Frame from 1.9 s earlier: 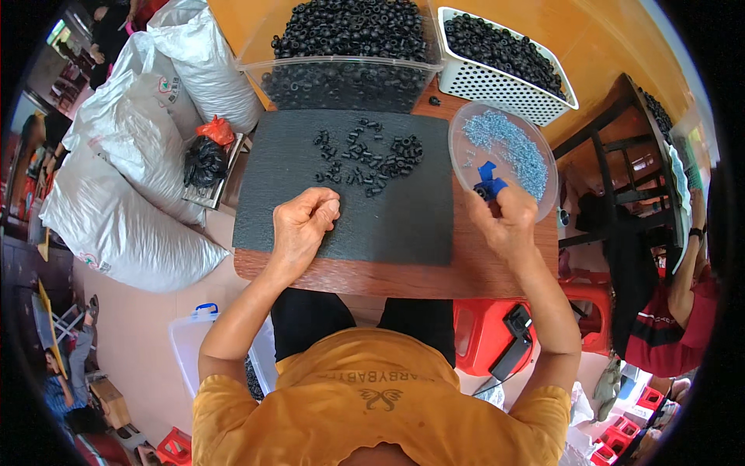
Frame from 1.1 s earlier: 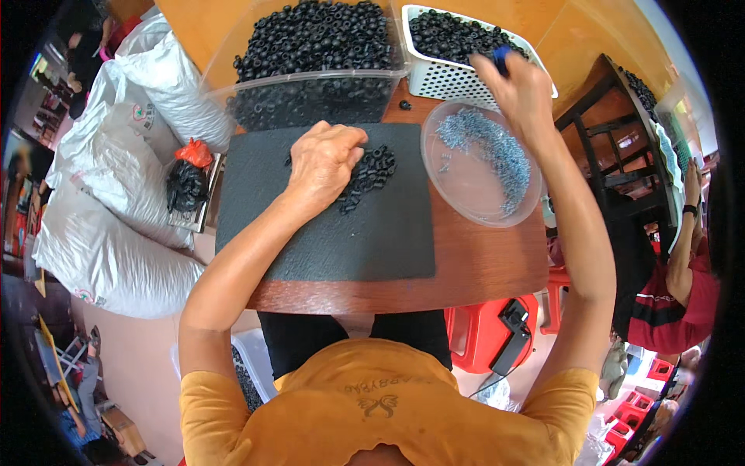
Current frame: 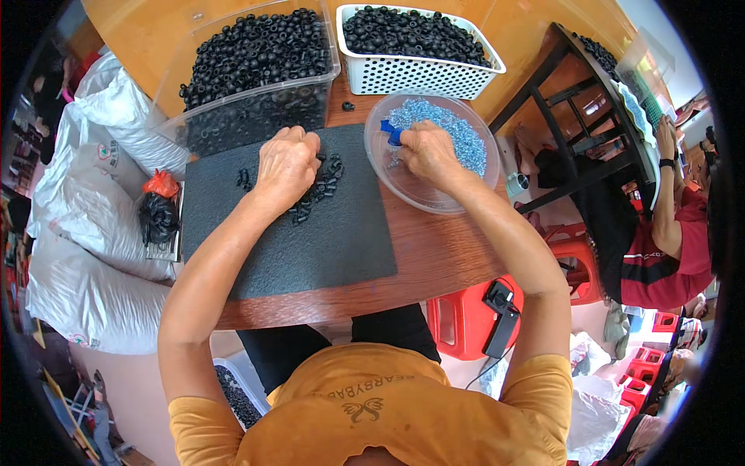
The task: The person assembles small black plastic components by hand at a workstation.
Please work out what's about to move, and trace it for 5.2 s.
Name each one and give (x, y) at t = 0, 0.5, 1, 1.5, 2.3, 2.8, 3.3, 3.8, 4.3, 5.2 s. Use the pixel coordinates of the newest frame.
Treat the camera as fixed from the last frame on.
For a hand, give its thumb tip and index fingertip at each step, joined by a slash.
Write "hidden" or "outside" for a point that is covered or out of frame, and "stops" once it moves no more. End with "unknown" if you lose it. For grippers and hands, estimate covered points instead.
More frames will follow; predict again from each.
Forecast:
black plastic cord lock shell: hidden (290, 227) hidden hidden hidden hidden hidden hidden hidden (295, 266)
pinch of tiny metal springs: hidden (400, 158) (346, 214) (343, 215) (342, 215) (339, 221) (338, 220) (336, 218) (337, 218) (326, 224)
left hand: (311, 161)/(309, 154) (292, 235)/(285, 222) (292, 248)/(292, 234) stops
right hand: (403, 153)/(407, 149) (406, 153)/(415, 150) (357, 215)/(363, 211) (355, 222)/(360, 214) (354, 213)/(358, 212) (351, 211)/(367, 209) (348, 220)/(358, 214) (348, 212)/(370, 208) (350, 217)/(354, 209) (334, 256)/(345, 245)

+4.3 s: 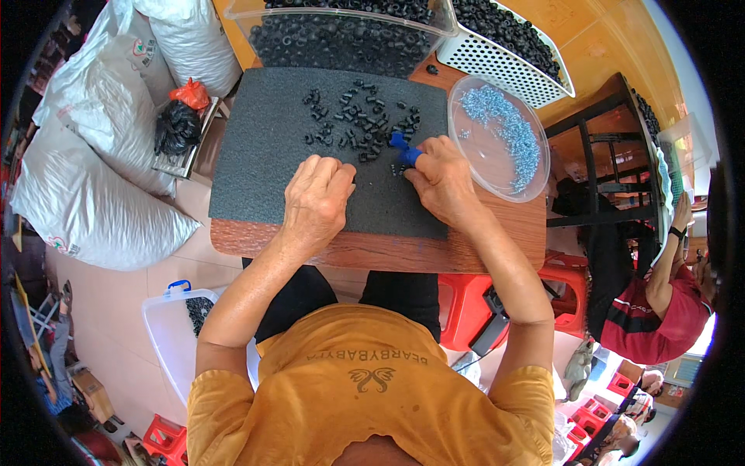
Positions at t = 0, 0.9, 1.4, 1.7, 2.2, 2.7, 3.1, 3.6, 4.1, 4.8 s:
black plastic cord lock shell: hidden (355, 203) (368, 208) (365, 206) (366, 213) (371, 212) (371, 211) (373, 211) (346, 210) (333, 211)
tiny metal spring: hidden (387, 196) (377, 203) (371, 208) hidden hidden hidden hidden hidden hidden
left hand: (345, 186)/(351, 172) (348, 201)/(357, 190) (362, 207)/(369, 197) (359, 205)/(367, 195) (362, 213)/(369, 203) (361, 208)/(373, 202) (363, 209)/(374, 202) (370, 213)/(377, 199) (344, 213)/(350, 202) (330, 211)/(334, 202)
right hand: (412, 172)/(419, 166) (397, 204)/(409, 196) (383, 209)/(390, 202) (380, 215)/(389, 210) (375, 220)/(389, 217) (380, 217)/(392, 213) (381, 218)/(393, 209) (384, 207)/(388, 204) (354, 161)/(362, 151) (331, 158)/(336, 152)

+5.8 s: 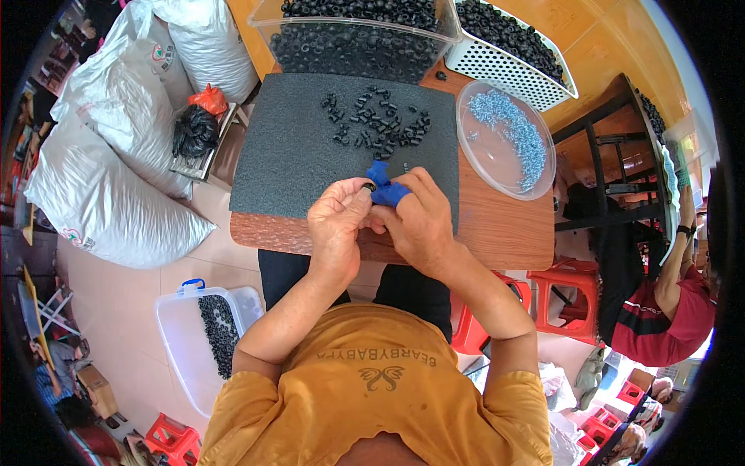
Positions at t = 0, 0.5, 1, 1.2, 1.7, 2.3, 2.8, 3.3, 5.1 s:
black plastic cord lock shell: (369, 188) (378, 195) (381, 200) (382, 202) (386, 204) (385, 207) (390, 205) hidden (389, 209)
left hand: (364, 188)/(371, 180) (369, 196)/(377, 187) (379, 203)/(384, 189) (380, 205)/(385, 191) (385, 208)/(391, 197) (386, 212)/(391, 199) (387, 208)/(391, 200) (384, 203)/(387, 203) (382, 207)/(388, 209)
right hand: (378, 209)/(384, 199) (394, 201)/(399, 191) (398, 198)/(403, 189) (398, 201)/(401, 191) (398, 205)/(403, 197) (398, 208)/(406, 201) (404, 209)/(407, 199) (393, 221)/(406, 198) (386, 218)/(405, 216)

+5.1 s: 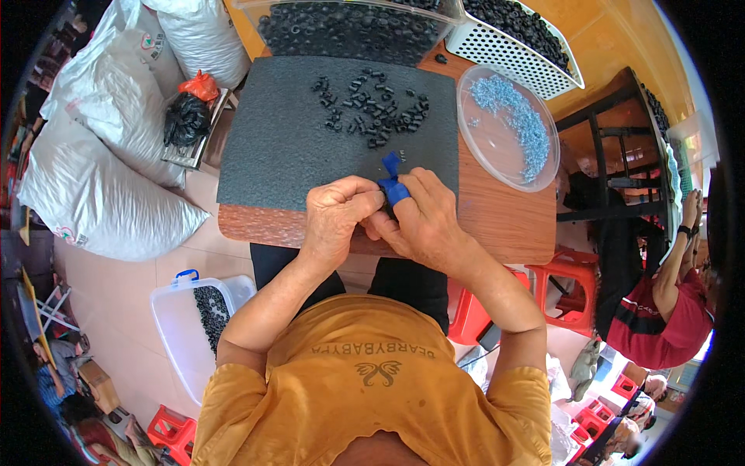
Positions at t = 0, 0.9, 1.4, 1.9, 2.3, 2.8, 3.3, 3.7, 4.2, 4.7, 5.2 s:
black plastic cord lock shell: (384, 200) (413, 177) (430, 163) hidden hidden hidden hidden hidden hidden hidden hidden
round black plastic piece: (440, 58) (440, 58) (440, 58) (440, 58) (441, 57) (445, 54) (449, 51) (453, 48) hidden hidden hidden
left hand: (376, 197)/(383, 200) (376, 198)/(387, 207) (365, 204)/(376, 206) (372, 211)/(381, 209) (373, 213)/(379, 210) (373, 218)/(379, 215) (381, 217)/(387, 211) (382, 217)/(389, 213) (354, 198)/(358, 192) (347, 93)/(339, 65) (363, 86)/(370, 80)
right hand: (380, 210)/(401, 208) (379, 227)/(398, 220) (426, 168)/(452, 175) (524, 27)/(544, 42) (447, 65)/(448, 64) (441, 67)/(443, 67) (440, 69)/(439, 67) (460, 57)/(470, 53) (494, 54)/(502, 53) (406, 99)/(417, 96) (387, 106)/(381, 101)

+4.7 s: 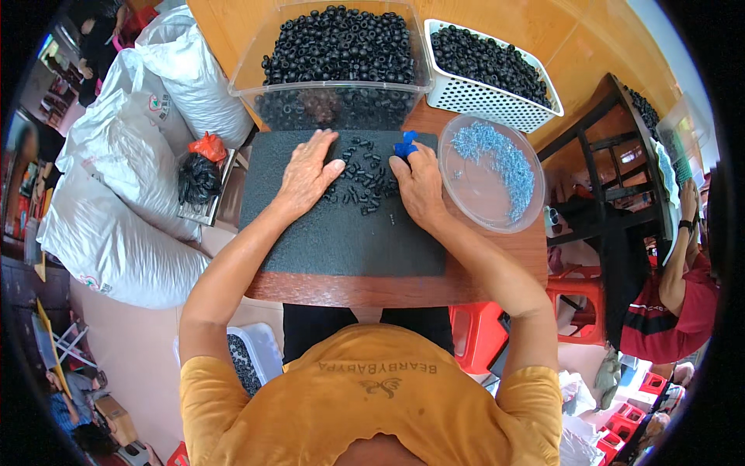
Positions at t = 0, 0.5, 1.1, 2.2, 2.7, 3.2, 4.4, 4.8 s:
pile of small black plastic pegs: (363, 177) (365, 186) (363, 188) (359, 200) stops
handful of black plastic shells: hidden hidden hidden hidden (346, 53) (350, 56) (374, 31) (383, 121)
left hand: (341, 162)/(332, 134) (353, 158)/(360, 147) (345, 161)/(349, 145) (293, 35)/(280, 44) (331, 40)/(310, 50) (341, 30)/(336, 47) (362, 6)/(367, 20) (366, 97)/(371, 107)
right hand: (394, 161)/(404, 156) (377, 171)/(372, 165) (371, 166)/(363, 162) (386, 17)/(394, 34) (353, 32)/(371, 38) (348, 26)/(355, 44) (387, 0)/(381, 22) (386, 94)/(382, 110)

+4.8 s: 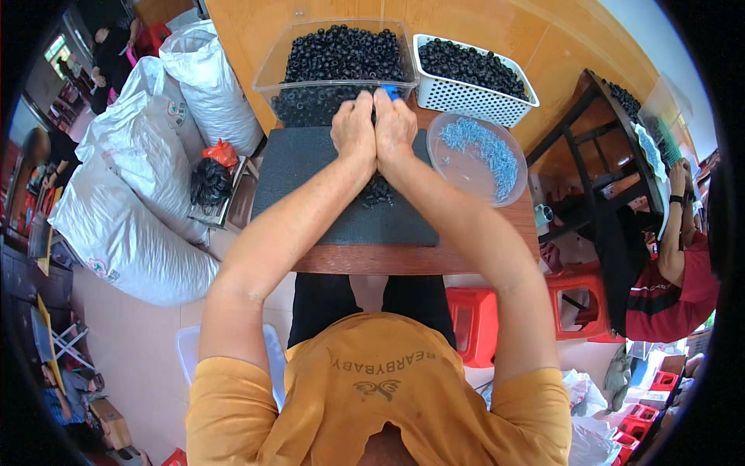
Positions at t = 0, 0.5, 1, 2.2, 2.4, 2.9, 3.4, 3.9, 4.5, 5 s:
handful of black plastic shells: (374, 115) (363, 133) (369, 134) (373, 160) (369, 159) (363, 161) (369, 162) stops
left hand: (358, 94)/(363, 105) (362, 123)/(360, 129) (369, 129)/(361, 128) (357, 141)/(356, 136) (345, 142)/(347, 136) (323, 172)/(324, 161) (318, 196)/(317, 181) (316, 203)/(316, 188) (324, 201)/(323, 188) (367, 177)/(360, 163)
right hand: (374, 91)/(372, 107) (375, 124)/(371, 136) (380, 124)/(373, 131) (387, 129)/(381, 129) (389, 129)/(381, 130) (389, 132)/(381, 139) (399, 133)/(386, 141) (413, 138)/(397, 142) (410, 148)/(398, 149) (405, 157)/(397, 149)

